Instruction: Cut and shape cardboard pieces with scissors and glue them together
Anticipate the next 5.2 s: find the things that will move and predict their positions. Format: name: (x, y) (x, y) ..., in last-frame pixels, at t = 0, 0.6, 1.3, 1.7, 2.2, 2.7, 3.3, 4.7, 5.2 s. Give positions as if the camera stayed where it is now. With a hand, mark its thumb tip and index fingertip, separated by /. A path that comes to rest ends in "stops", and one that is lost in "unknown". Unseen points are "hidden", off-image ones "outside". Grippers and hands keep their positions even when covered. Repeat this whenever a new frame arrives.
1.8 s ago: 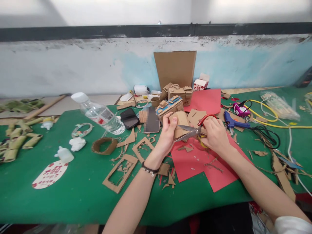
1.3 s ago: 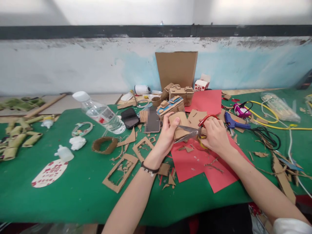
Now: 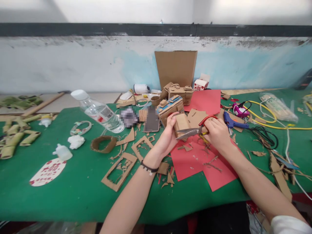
right hand: (205, 127)/(203, 129) (207, 130)/(203, 130) (206, 130)/(202, 128) (202, 130)/(198, 124) (203, 131)/(200, 130) (205, 130)/(200, 125) (205, 129)/(201, 128) (207, 127)/(204, 126) (206, 128)/(202, 123)

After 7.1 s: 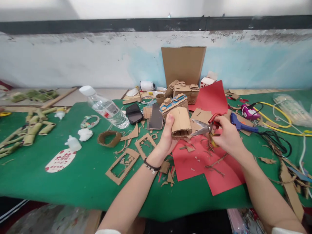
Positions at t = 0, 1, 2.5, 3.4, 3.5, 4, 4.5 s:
red and yellow handled scissors: (209, 128) (193, 134) (196, 133) (201, 131) stops
left hand: (172, 111)/(185, 114) (167, 115)/(190, 122) (165, 117)/(183, 115) (174, 116)/(180, 114) (173, 116)/(179, 114) (176, 115)/(177, 112) (180, 119)/(177, 111)
right hand: (209, 132)/(211, 126) (191, 141)/(196, 132) (193, 136)/(198, 136) (205, 132)/(202, 130) (208, 131)/(205, 131) stops

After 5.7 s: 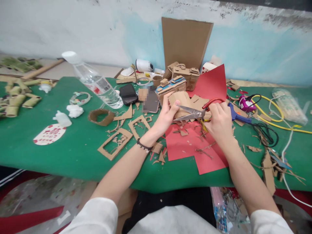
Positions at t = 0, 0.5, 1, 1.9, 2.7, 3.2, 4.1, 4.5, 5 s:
left hand: (180, 100)/(177, 94) (179, 98)/(177, 94) (180, 98)/(178, 95) (181, 100)/(181, 92) (178, 100)/(176, 91) (173, 95)/(174, 93) (178, 98)/(179, 94) (181, 100)/(178, 94) (180, 100)/(177, 93)

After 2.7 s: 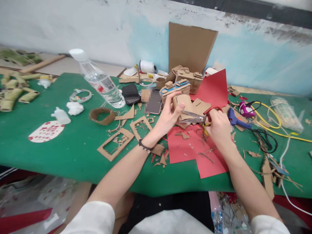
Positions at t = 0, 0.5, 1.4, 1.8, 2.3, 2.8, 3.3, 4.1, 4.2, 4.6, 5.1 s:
left hand: (184, 103)/(181, 94) (179, 98)/(178, 96) (184, 101)/(183, 97) (186, 103)/(182, 97) (186, 103)/(182, 96) (186, 104)/(181, 97) (188, 105)/(181, 99) (187, 104)/(181, 98) (184, 101)/(181, 97) (185, 100)/(181, 95) (187, 103)/(182, 98)

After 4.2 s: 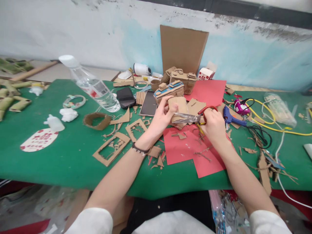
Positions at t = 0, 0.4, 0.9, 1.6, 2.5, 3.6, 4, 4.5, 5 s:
left hand: (177, 101)/(175, 98) (178, 101)/(175, 96) (180, 104)/(176, 98) (178, 103)/(177, 95) (176, 101)/(176, 101) (174, 101)/(173, 99) (174, 104)/(172, 100) stops

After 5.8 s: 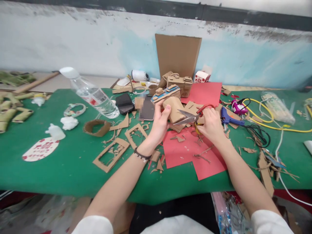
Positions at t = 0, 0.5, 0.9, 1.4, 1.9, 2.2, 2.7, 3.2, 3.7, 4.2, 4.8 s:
red and yellow handled scissors: (195, 118) (193, 122) (195, 122) (194, 122) (192, 123) (194, 123) (193, 123) (190, 124) (194, 119) (193, 123) (194, 123)
left hand: (170, 104)/(168, 102) (172, 106)/(170, 101) (175, 109)/(171, 103) stops
right hand: (198, 121)/(198, 116) (196, 125)/(192, 116) (199, 123)/(195, 117) (199, 122)/(196, 117) (196, 122)/(195, 118) (199, 121)/(196, 119) (198, 122)/(195, 118) (194, 123)/(193, 119) (196, 122)/(194, 115) (196, 123)/(193, 119) (199, 123)/(196, 122)

